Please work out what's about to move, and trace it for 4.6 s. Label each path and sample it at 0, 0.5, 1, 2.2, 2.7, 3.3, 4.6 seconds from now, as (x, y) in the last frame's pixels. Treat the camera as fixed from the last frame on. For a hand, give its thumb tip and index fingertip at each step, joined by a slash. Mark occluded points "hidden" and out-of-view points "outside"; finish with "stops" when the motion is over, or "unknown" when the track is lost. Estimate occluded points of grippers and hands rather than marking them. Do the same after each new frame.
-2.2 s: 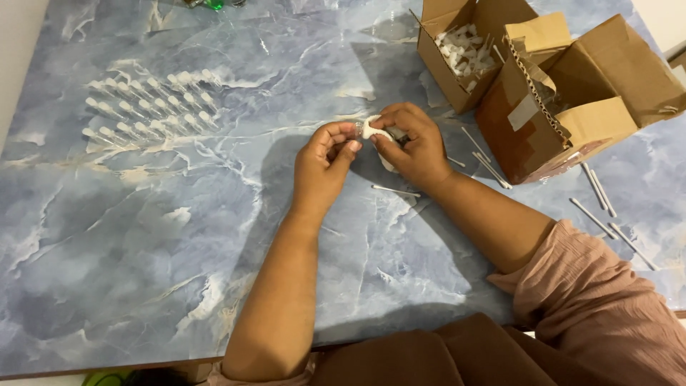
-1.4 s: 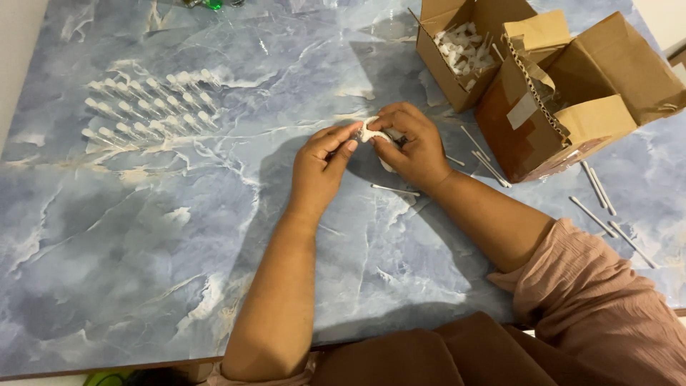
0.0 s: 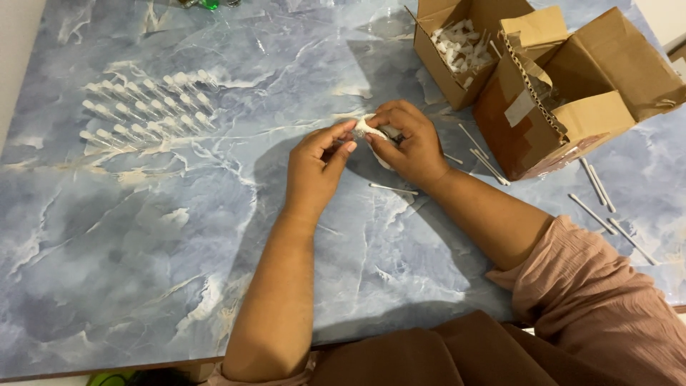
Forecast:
small clear glass vial: (355, 134) (355, 138) (353, 137) (351, 139) (349, 137) (342, 128) (367, 156)
small cream cloth with label: (372, 132) (373, 134) (373, 136) (370, 136) (370, 136) (368, 138) (356, 196)
white cotton swab: (393, 189) (393, 189) (393, 189) (393, 189) (393, 189) (393, 189) (397, 210)
left hand: (352, 142)/(353, 120) (357, 147)/(357, 130) (354, 145)/(353, 128) (354, 145)/(350, 127) (351, 142)/(347, 125) (344, 136)/(341, 121) (373, 169)/(372, 154)
right hand: (366, 135)/(369, 124) (367, 133)/(370, 125) (364, 136)/(368, 128) (363, 138)/(366, 130) (363, 140)/(364, 131) (364, 141)/(364, 133) (412, 208)/(414, 207)

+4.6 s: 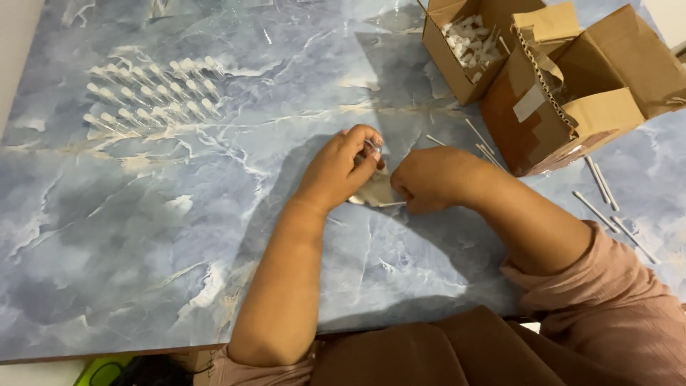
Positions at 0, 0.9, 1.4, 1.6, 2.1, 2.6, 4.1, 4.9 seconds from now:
small clear glass vial: (373, 148) (362, 134) (354, 128) stops
white cotton swab: (401, 203) (381, 127) (375, 125) (371, 129) (373, 124) (372, 126) (374, 126) (370, 129)
left hand: (378, 161)/(378, 145) (372, 143)/(366, 118) (361, 135)/(357, 120) stops
right hand: (415, 201)/(417, 201) (396, 122)/(396, 129) (382, 123)/(387, 127) (384, 125)/(383, 133) (381, 116)/(391, 127) (379, 122)/(383, 127) (381, 125)/(383, 125) (378, 130)/(380, 129)

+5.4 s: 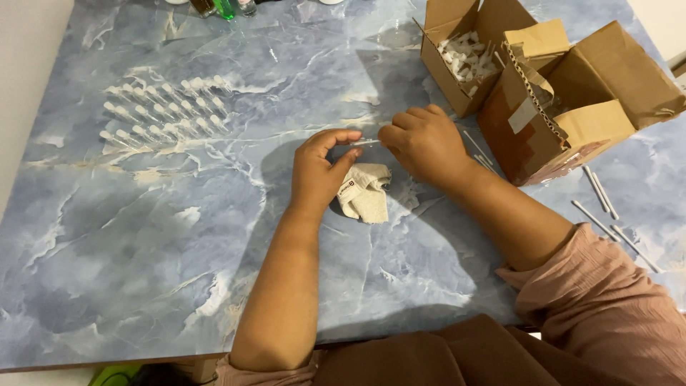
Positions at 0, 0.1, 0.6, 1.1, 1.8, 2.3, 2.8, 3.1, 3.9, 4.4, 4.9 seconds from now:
small clear glass vial: (357, 144) (356, 145) (357, 143) (358, 146) (359, 142) (359, 143) (357, 142) (358, 143) (348, 132) (343, 130) (351, 132)
small cream cloth with label: (366, 193) (366, 193) (366, 193) (366, 193) (366, 193) (366, 193) (366, 193) (366, 193) (366, 193) (362, 192) (356, 231)
white cotton swab: (377, 142) (378, 143) (377, 143) (378, 146) (377, 141) (376, 143) (379, 139) (377, 143) (384, 131) (382, 167) (381, 204)
left hand: (360, 152)/(360, 135) (362, 151)/(361, 136) (359, 151)/(359, 134) (361, 152)/(361, 136) (361, 149)/(361, 135) (361, 149)/(361, 135) (362, 150)/(359, 135) (360, 150)/(360, 135) (349, 143)/(346, 126) (344, 138)/(341, 125) (352, 141)/(352, 122)
right hand: (387, 137)/(387, 141) (386, 141)/(386, 139) (385, 145)/(388, 143) (383, 147)/(386, 143) (381, 144)/(384, 143) (382, 144)/(386, 147) (386, 134)/(391, 140) (382, 141)/(389, 146) (391, 133)/(392, 132) (379, 165)/(381, 161) (373, 183)/(369, 173)

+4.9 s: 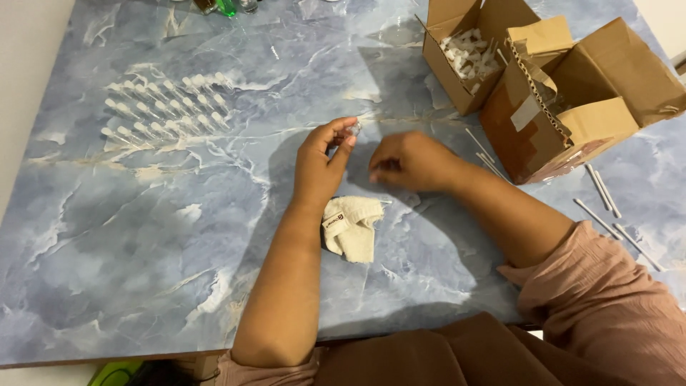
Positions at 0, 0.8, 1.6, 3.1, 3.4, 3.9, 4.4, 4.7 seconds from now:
small clear glass vial: (353, 130) (362, 147) (363, 143) hidden hidden hidden hidden hidden
left hand: (354, 139)/(354, 120) (365, 155)/(368, 137) (363, 158)/(367, 134) (460, 20)/outside (451, 60)/(454, 50) (442, 33)/(453, 36) outside/(452, 4) outside
right hand: (374, 181)/(370, 171) (378, 158)/(371, 142) (381, 153)/(374, 135) (500, 9)/(505, 20) (475, 46)/(480, 54) (473, 57)/(479, 54) outside outside

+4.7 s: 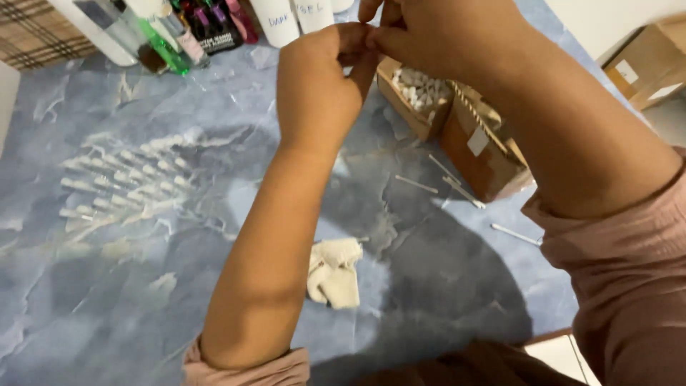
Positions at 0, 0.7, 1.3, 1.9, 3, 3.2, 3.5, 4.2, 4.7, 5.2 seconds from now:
small cream cloth with label: (334, 272) (334, 276) (352, 221) (346, 214) (347, 212) (346, 216) (344, 215) (328, 291) stops
white cotton swab: (361, 240) (361, 240) (361, 240) (361, 240) (361, 240) (361, 240) (361, 240) (368, 248) (361, 211) (350, 208)
small white spray cap with tube: hidden (313, 205) (312, 210) (331, 220) (328, 218) (332, 220) (305, 206) (309, 204) (328, 212) (330, 221)
left hand: (372, 48)/(386, 45) (315, 213)/(312, 198) (311, 209)/(309, 193) (332, 226)/(330, 211) (324, 219)/(320, 211) (334, 227)/(330, 216) (304, 208)/(302, 197) (309, 210)/(307, 191) (328, 219)/(327, 203) (334, 225)/(337, 212)
right hand: (382, 37)/(373, 24) (318, 271)/(319, 258) (346, 229)/(357, 221) (344, 226)/(341, 211) (348, 222)/(343, 206) (346, 227)/(342, 210) (344, 226)/(340, 210) (370, 257)/(371, 243) (371, 221)/(375, 214) (359, 209)/(356, 205)

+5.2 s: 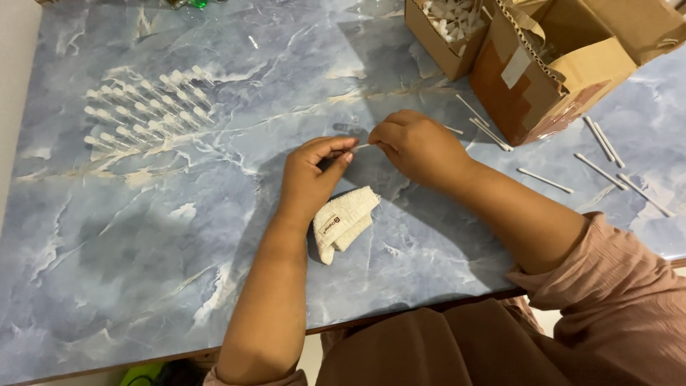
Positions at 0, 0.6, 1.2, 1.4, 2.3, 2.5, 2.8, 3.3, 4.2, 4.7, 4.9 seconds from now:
white cotton swab: (370, 144) (370, 145) (370, 150) (370, 147) (370, 149) (370, 151) (374, 152) (378, 180) stops
small white spray cap with tube: (348, 150) (348, 149) (348, 152) (348, 150) (348, 152) (349, 152) (349, 149) (358, 151) (364, 112) (357, 126) (353, 126)
left hand: (352, 156)/(357, 141) (352, 155)/(357, 141) (351, 155)/(356, 142) (351, 154)/(357, 140) (352, 156)/(358, 142) (352, 157)/(359, 140) (347, 153)/(358, 139) (356, 157)/(358, 136) (358, 149)/(340, 107) (355, 145)/(351, 132) (357, 143)/(352, 135)
right hand: (379, 143)/(376, 139) (374, 145)/(376, 142) (373, 152)/(375, 147) (374, 147)/(375, 144) (374, 150)/(376, 146) (375, 152)/(377, 148) (379, 153)/(379, 149) (371, 163)/(366, 141) (370, 114)/(364, 103) (364, 125)/(357, 121) (357, 133)/(352, 128)

